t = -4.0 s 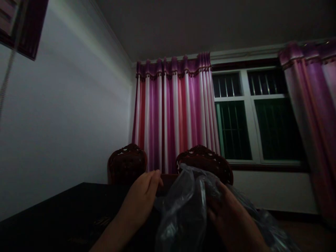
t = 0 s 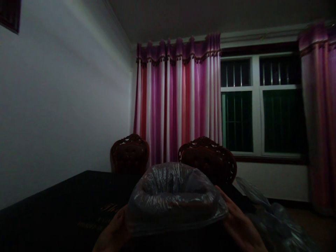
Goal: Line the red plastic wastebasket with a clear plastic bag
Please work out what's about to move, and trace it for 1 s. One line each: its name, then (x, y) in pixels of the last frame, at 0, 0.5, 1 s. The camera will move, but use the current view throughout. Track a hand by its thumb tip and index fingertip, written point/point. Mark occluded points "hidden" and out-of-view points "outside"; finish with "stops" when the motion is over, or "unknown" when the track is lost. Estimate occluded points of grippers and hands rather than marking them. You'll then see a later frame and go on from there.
left hand: (124, 216)/(128, 207) (128, 199)/(140, 196) (127, 196)/(129, 196)
right hand: (224, 203)/(218, 189) (219, 192)/(218, 189) (212, 190)/(211, 188)

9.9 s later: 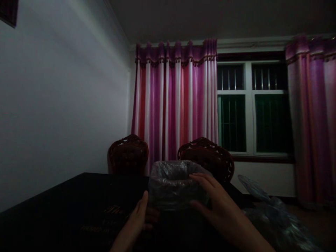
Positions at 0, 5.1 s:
clear plastic bag: (177, 184) (183, 188)
right hand: (198, 200)/(192, 179) outside

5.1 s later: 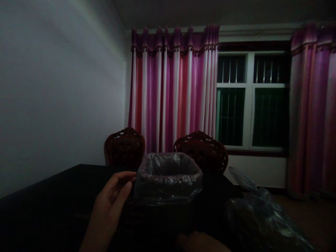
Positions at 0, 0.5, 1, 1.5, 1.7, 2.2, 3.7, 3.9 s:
left hand: (134, 182)/(134, 177) (127, 181)/(126, 177) (128, 199)/(130, 206) (137, 204)/(141, 211) (140, 203)/(142, 209) (140, 204)/(143, 203) (140, 210)/(146, 200) (140, 208)/(145, 203)

